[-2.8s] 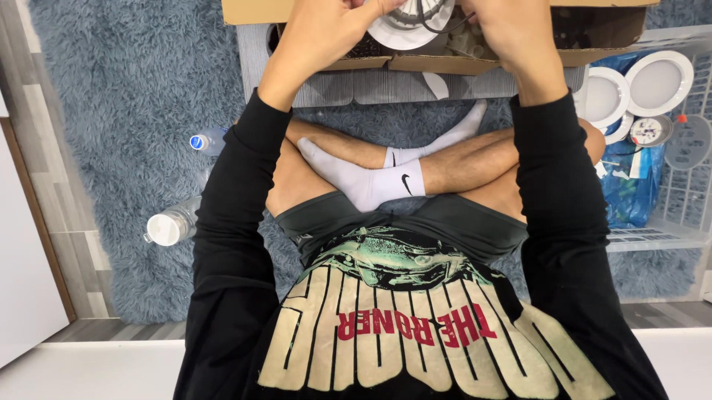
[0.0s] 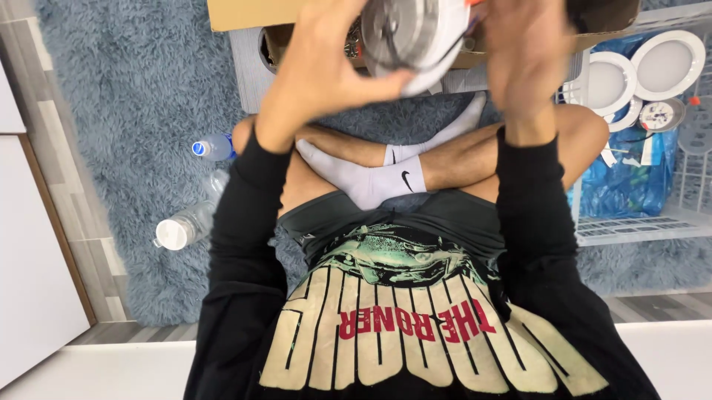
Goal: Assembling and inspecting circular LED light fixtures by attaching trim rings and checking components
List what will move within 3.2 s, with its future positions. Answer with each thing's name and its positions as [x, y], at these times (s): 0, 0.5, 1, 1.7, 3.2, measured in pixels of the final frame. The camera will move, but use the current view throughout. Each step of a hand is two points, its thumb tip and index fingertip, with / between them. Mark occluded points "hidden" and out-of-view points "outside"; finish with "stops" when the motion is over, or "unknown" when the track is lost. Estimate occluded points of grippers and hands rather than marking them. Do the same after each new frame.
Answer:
round LED downlight with orange clips: [416, 33] [424, 86] [423, 98] [423, 137] [558, 142]
left hand: [412, 84]/outside [419, 132]/[415, 51] [423, 149]/[411, 60] [423, 164]/[423, 100] [456, 182]/[465, 151]
right hand: [523, 57]/outside [414, 163]/[444, 27] [424, 174]/[442, 38] [433, 186]/[441, 72] [580, 152]/[588, 132]

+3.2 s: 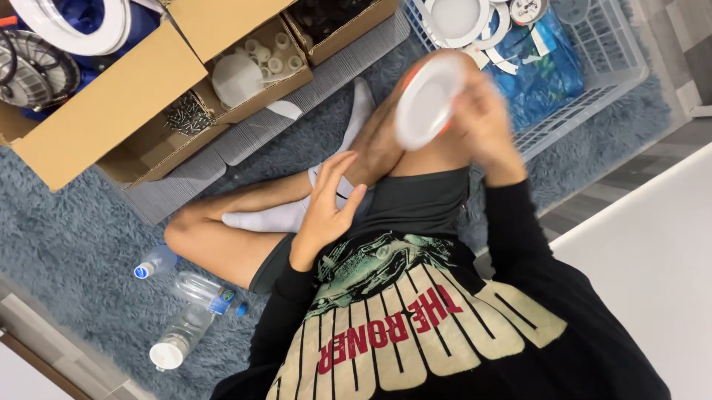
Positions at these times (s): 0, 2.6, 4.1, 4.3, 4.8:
round LED downlight with orange clips: [428, 100] [432, 26] stops
white trim ring: [73, 13] [115, 47] [141, 93] stops
left hand: [361, 186]/[353, 155] [87, 71]/[92, 70] [277, 193]/[273, 191] [279, 196]/[279, 191] [299, 195]/[299, 189]
right hand: [450, 99]/[450, 76] [428, 44]/[433, 49] [200, 92]/[260, 98] [193, 87]/[272, 91] [196, 70]/[272, 92]

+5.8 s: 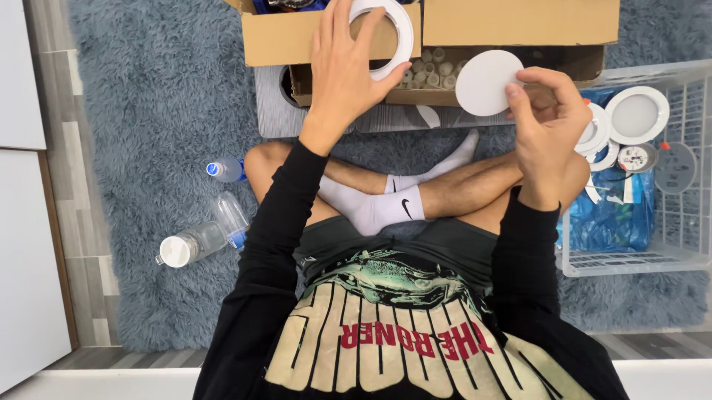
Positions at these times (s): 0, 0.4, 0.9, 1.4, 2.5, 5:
white trim ring: [376, 38] [374, 52] [388, 60] [381, 62] stops
white diffuser disc: [489, 82] [477, 83] [486, 62] [413, 103] [387, 58] [382, 61]
left hand: [404, 60]/[380, 13] [399, 76]/[375, 25] [414, 84]/[392, 31] [430, 145]/[417, 97] [399, 81]/[383, 54] [384, 101]/[336, 41]
right hand: [512, 83]/[520, 78] [498, 82]/[506, 76] [508, 66]/[516, 56] [434, 110]/[438, 94] [433, 114]/[430, 106] [404, 130]/[415, 97]

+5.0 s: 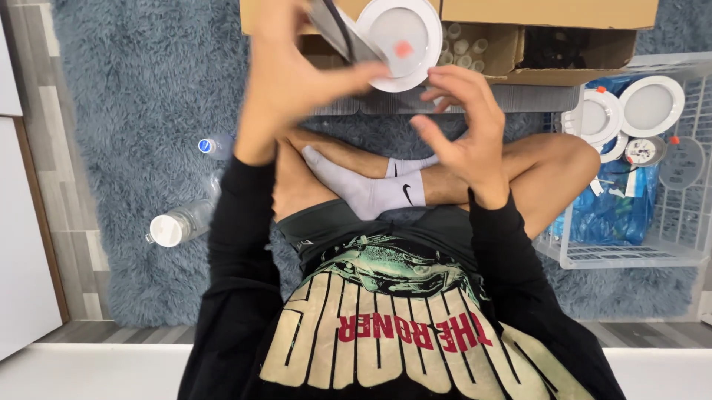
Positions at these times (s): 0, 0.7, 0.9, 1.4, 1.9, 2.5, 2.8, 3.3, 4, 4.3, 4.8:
white trim ring: [398, 42] [398, 42] [398, 42] [398, 42] [398, 42] [392, 50] [396, 47] [401, 43] [463, 148] [465, 151] [469, 138]
finned metal LED housing with orange clips: [345, 33] [409, 85] [408, 53] [398, 44] [397, 46] [397, 47] [397, 49] [396, 48] [435, 155] [438, 160] [441, 146]
left hand: [396, 84]/[347, 11] [395, 89]/[373, 66] [398, 67]/[373, 42] [390, 45]/[384, 28] [387, 47]/[381, 27] [406, 75]/[413, 24] [417, 73]/[420, 4] [417, 81]/[412, 10] [450, 197]/[445, 119] [452, 201]/[451, 123] [452, 183]/[460, 118]
right hand: [414, 116]/[430, 80] [436, 89]/[454, 66] [443, 43]/[457, 31] [429, 31]/[425, 18] [423, 33]/[418, 19] [420, 32]/[416, 21] [417, 34]/[426, 18] [447, 45]/[445, 31] [479, 185]/[468, 90] [482, 179]/[462, 91] [476, 167]/[474, 82]

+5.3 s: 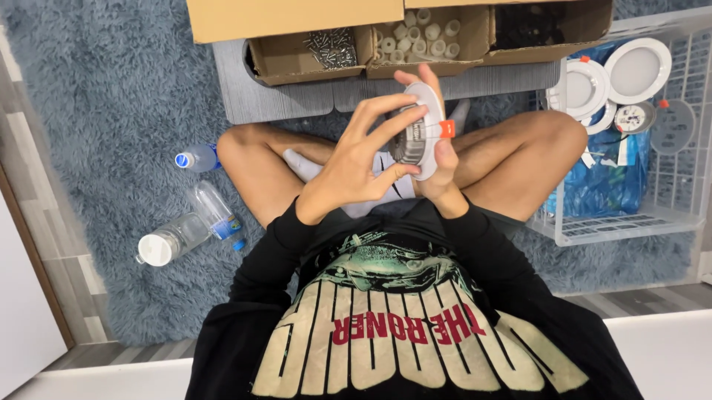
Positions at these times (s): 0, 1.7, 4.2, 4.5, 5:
white trim ring: [428, 131] hidden [635, 81] stops
white trim ring: hidden outside outside outside [357, 18]
left hand: [418, 165]/[421, 112] [385, 190]/[374, 170] outside [382, 30]/outside [379, 57]/[314, 4]
right hand: [440, 141]/[422, 71] [620, 96]/[635, 96] [541, 106]/[544, 108] [541, 107]/[544, 108] [484, 107]/[488, 100]

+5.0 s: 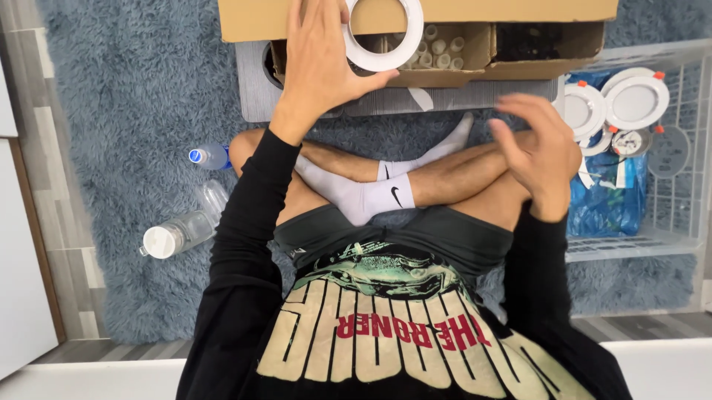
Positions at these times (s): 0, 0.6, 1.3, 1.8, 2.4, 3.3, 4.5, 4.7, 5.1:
white diffuser disc: hidden hidden [438, 58] [420, 110] [378, 22] [373, 21] stops
left hand: [398, 67]/[344, 16] [381, 117]/[353, 76] [375, 164]/[362, 137] [430, 135]/[422, 99] [397, 61]/[376, 22] [375, 37]/[369, 18] outside outside unknown
right hand: [494, 116]/[497, 110] [410, 92]/[420, 76] [465, 57]/[448, 53] [438, 113]/[443, 107] [441, 134]/[430, 130] [419, 151]/[411, 152] [410, 157]/[407, 157] stops

